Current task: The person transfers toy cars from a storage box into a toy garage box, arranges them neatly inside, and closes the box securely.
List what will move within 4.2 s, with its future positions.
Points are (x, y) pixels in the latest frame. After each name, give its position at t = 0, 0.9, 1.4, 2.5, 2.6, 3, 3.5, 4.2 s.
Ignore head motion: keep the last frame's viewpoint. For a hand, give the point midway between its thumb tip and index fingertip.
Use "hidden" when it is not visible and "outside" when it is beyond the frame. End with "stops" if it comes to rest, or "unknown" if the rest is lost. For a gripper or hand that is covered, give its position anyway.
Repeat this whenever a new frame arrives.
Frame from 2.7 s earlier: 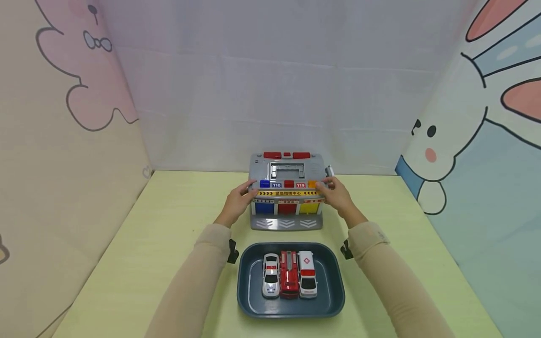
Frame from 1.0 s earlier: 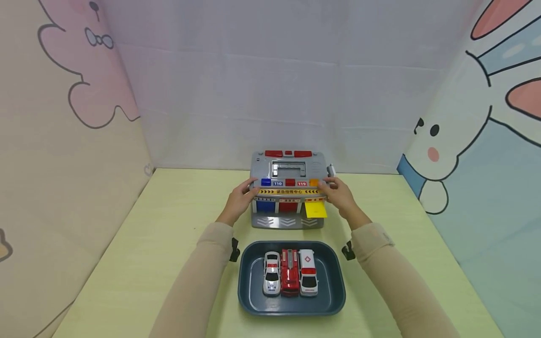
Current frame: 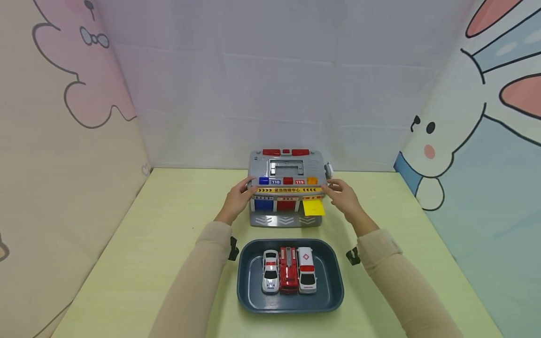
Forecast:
right hand: (324, 183) (325, 189) (326, 197) (315, 220) (314, 224) (310, 234) (307, 247) (305, 255)

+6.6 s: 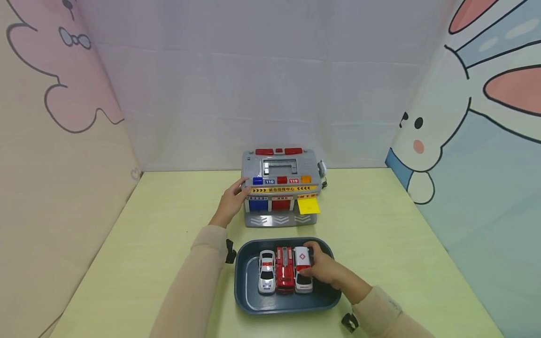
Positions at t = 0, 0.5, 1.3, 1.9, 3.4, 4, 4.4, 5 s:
white toy ambulance: (303, 269) (303, 268) (307, 266) (308, 261) (336, 236) (337, 230) (339, 226) (335, 224)
right hand: (301, 259) (300, 258) (305, 254) (308, 248) (337, 224) (338, 219) (340, 217) (336, 215)

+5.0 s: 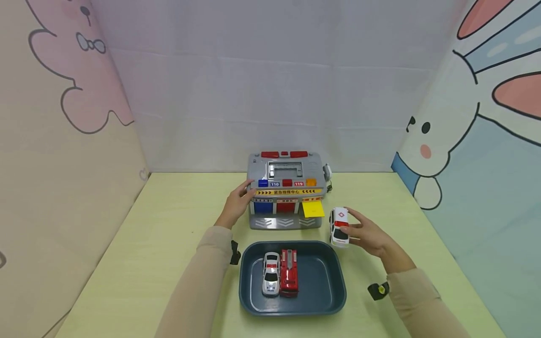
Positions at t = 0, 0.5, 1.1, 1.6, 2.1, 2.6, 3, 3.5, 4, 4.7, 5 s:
white toy ambulance: (340, 227) (334, 225) (329, 224) (322, 224) (316, 226) (312, 228) (310, 227) (309, 226) (310, 225) (309, 222) (308, 221)
right hand: (341, 218) (335, 218) (330, 217) (323, 217) (318, 216) (314, 216) (311, 217) (312, 215) (314, 213) stops

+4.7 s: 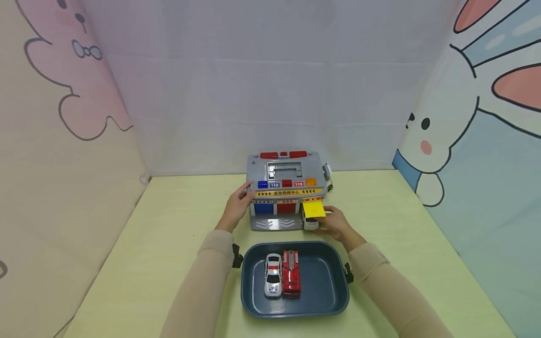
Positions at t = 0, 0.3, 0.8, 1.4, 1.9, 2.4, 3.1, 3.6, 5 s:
right hand: (316, 213) (317, 211) (321, 208) (318, 209) (320, 207) (320, 206) (325, 197) (322, 189) (315, 193)

